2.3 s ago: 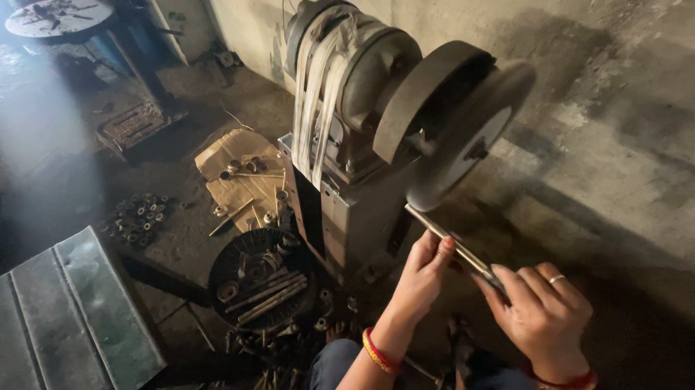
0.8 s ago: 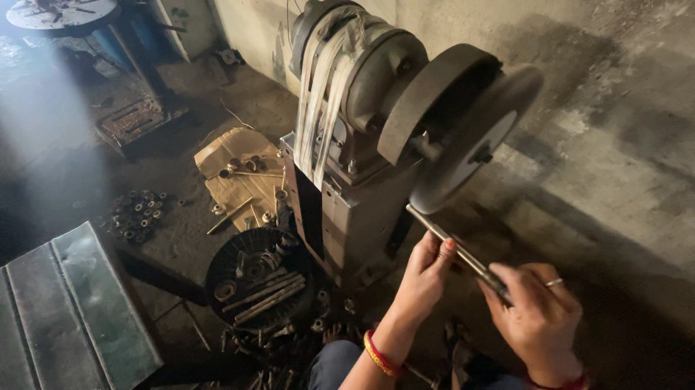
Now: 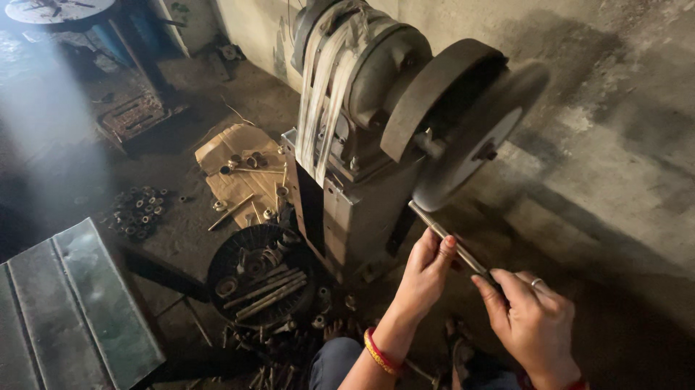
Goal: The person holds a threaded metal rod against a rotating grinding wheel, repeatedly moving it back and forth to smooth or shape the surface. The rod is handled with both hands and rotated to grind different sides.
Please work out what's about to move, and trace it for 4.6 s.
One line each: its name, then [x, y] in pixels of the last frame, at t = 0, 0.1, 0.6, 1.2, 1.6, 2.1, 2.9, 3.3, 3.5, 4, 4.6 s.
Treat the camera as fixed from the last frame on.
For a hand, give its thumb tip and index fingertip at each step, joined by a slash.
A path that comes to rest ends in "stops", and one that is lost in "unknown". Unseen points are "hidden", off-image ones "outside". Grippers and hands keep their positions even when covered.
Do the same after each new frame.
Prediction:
threaded metal rod: [458, 248] [442, 251] [428, 270] [434, 278] [407, 298] [387, 306] [384, 315] [372, 318] [357, 312] [363, 323] [370, 328]
left hand: [452, 235]/[459, 238] [437, 240]/[445, 241] [423, 259]/[426, 261] [429, 270]/[442, 268] [406, 291]/[416, 288] [386, 299]/[398, 298] [389, 308]/[397, 306] [377, 316]/[387, 308] [364, 307]/[371, 303] [369, 320]/[378, 312] [375, 321]/[382, 316]
right hand: [479, 279]/[493, 275] [462, 280]/[475, 277] [446, 300]/[460, 290] [449, 303]/[467, 296] [420, 324]/[439, 325] [408, 333]/[420, 330] [397, 345]/[417, 342] [397, 347]/[406, 346] [381, 342]/[389, 341] [383, 352]/[393, 348] [378, 358]/[395, 354]

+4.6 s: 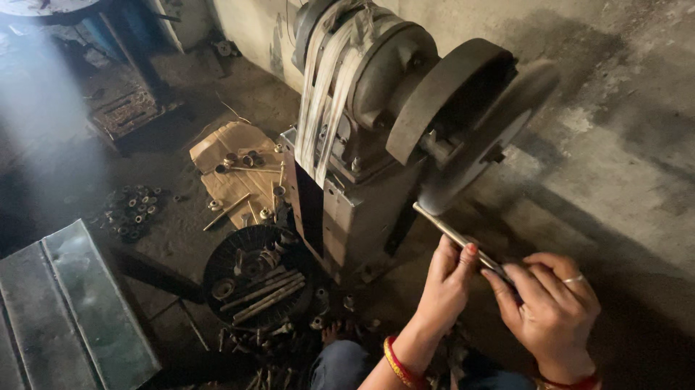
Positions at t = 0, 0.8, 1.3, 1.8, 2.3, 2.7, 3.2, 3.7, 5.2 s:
threaded metal rod: [469, 247] [468, 254] [466, 260] [451, 257] [449, 262] [451, 271] stops
left hand: [470, 243]/[474, 240] [471, 247]/[479, 248] [468, 256]/[473, 255] [451, 249]/[458, 251] [451, 257]/[458, 256] [454, 268]/[461, 265] [449, 269]/[457, 264] [451, 267]/[453, 264] [460, 265]/[456, 244]
right hand: [487, 268]/[505, 262] [495, 280]/[513, 275] [489, 288]/[508, 286] [476, 285]/[491, 282] [473, 295]/[491, 289] [475, 303]/[496, 300] [477, 301]/[491, 285] [469, 302]/[485, 297] [470, 299]/[482, 294]

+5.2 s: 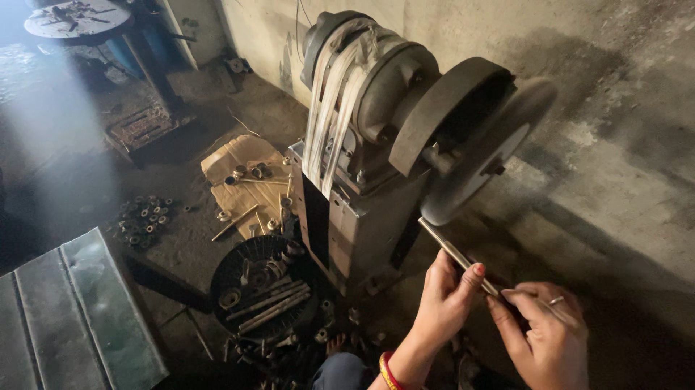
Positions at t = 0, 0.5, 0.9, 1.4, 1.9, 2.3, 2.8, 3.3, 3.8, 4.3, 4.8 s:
threaded metal rod: [471, 270] [471, 270] [427, 278] [389, 273] [389, 289] [395, 303] [396, 311] [396, 315] [399, 321] [395, 325] [394, 328]
left hand: [481, 264]/[476, 244] [483, 265]/[476, 254] [438, 264]/[430, 276] [407, 247]/[397, 256] [415, 262]/[403, 268] [420, 274]/[408, 281] [421, 281]/[409, 288] [420, 288]/[409, 295] [425, 291]/[414, 296] [422, 299]/[409, 307] [421, 299]/[409, 305]
right hand: [492, 300]/[505, 294] [497, 301]/[497, 311] [420, 317]/[412, 308] [373, 299]/[359, 276] [374, 320]/[357, 320] [380, 335]/[361, 334] [381, 342]/[366, 346] [376, 351]/[360, 355] [381, 360]/[365, 364] [376, 362]/[361, 360] [375, 373]/[362, 371]

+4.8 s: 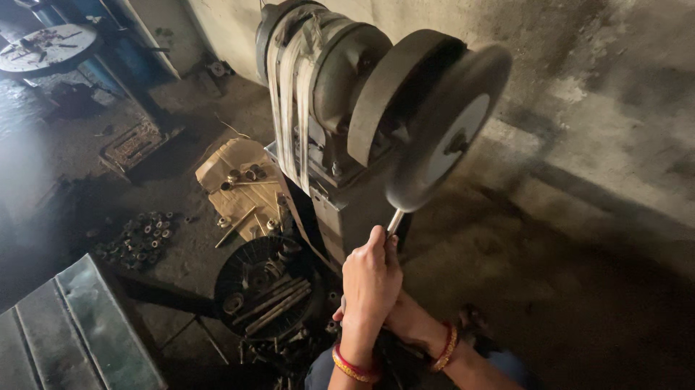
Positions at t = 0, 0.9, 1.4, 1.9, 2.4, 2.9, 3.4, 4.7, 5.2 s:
threaded metal rod: [370, 265] [371, 268] [385, 275] [447, 273] [538, 260] [548, 248] [559, 255] [554, 260] [554, 261]
left hand: [392, 237]/[382, 244] [392, 240]/[383, 248] [401, 247]/[391, 259] [440, 274]/[464, 274] [527, 264]/[553, 250] [522, 233]/[547, 240] [545, 241]/[560, 254] [540, 246]/[553, 254] [542, 250]/[554, 255]
right hand: [356, 305]/[346, 306] [358, 302]/[347, 302] [377, 303]/[369, 294] [471, 286]/[471, 263] [585, 290]/[605, 286] [583, 275]/[607, 267] [607, 287]/[626, 276] [587, 298]/[607, 284] [592, 300]/[613, 289]

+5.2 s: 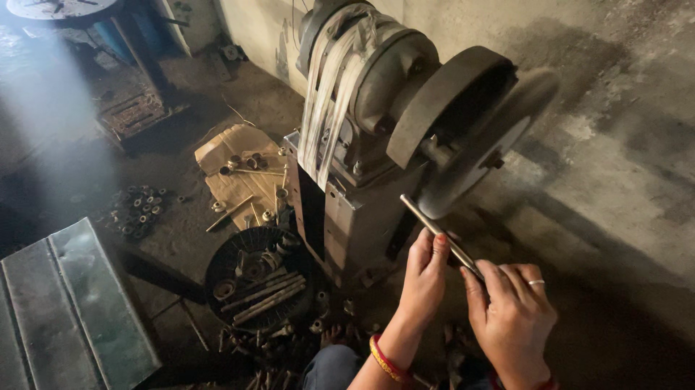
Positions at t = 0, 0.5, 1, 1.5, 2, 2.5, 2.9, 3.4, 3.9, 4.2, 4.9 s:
threaded metal rod: [448, 242] [450, 244] [451, 245] [451, 247] [447, 248] [453, 247] [450, 246] [460, 249] [453, 246] [454, 254] [462, 266]
left hand: [443, 233]/[454, 240] [445, 236]/[457, 243] [446, 236]/[456, 246] [446, 239]/[457, 247] [443, 239]/[452, 246] [448, 239]/[458, 246] [450, 241]/[459, 247] [454, 240]/[463, 250] [452, 240]/[460, 247] [453, 244]/[461, 253] [462, 254]/[466, 263]
right hand: [465, 270]/[480, 264] [468, 278]/[482, 268] [470, 278]/[484, 270] [465, 274]/[480, 277] [470, 282]/[479, 270] [469, 274]/[483, 266] [472, 274]/[487, 265] [474, 267]/[490, 268] [471, 271]/[484, 268] [475, 278]/[486, 273] [481, 285]/[496, 285]

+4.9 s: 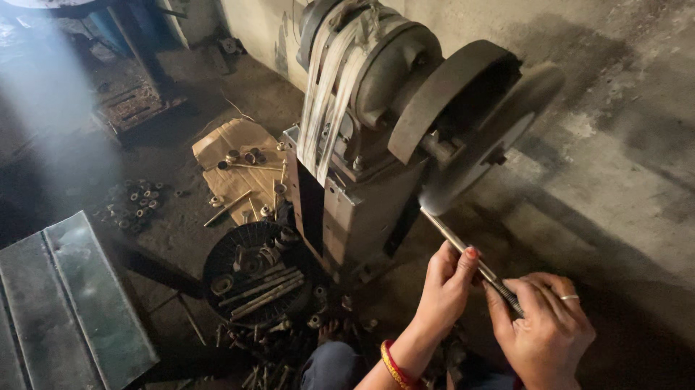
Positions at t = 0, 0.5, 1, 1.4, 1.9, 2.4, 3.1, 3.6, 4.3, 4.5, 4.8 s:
threaded metal rod: [472, 260] [468, 259] [461, 259] [461, 259] [465, 258] [458, 263] [464, 267] [461, 244] [457, 225] [463, 216] [471, 208]
left hand: [472, 247]/[476, 258] [470, 248]/[471, 253] [469, 252]/[466, 258] [466, 247]/[464, 254] [470, 247]/[467, 254] [467, 251]/[461, 260] [462, 292]/[468, 260] [452, 256]/[468, 241] [349, 210]/[346, 207] [415, 232]/[414, 231] [470, 212]/[494, 212]
right hand: [493, 281]/[509, 281] [484, 285]/[500, 292] [487, 282]/[488, 299] [478, 297]/[494, 281] [484, 288]/[497, 282] [485, 294]/[488, 299] [445, 297]/[430, 277] [487, 252]/[493, 229] [481, 243]/[501, 233] [492, 238]/[513, 230] [501, 228]/[521, 223]

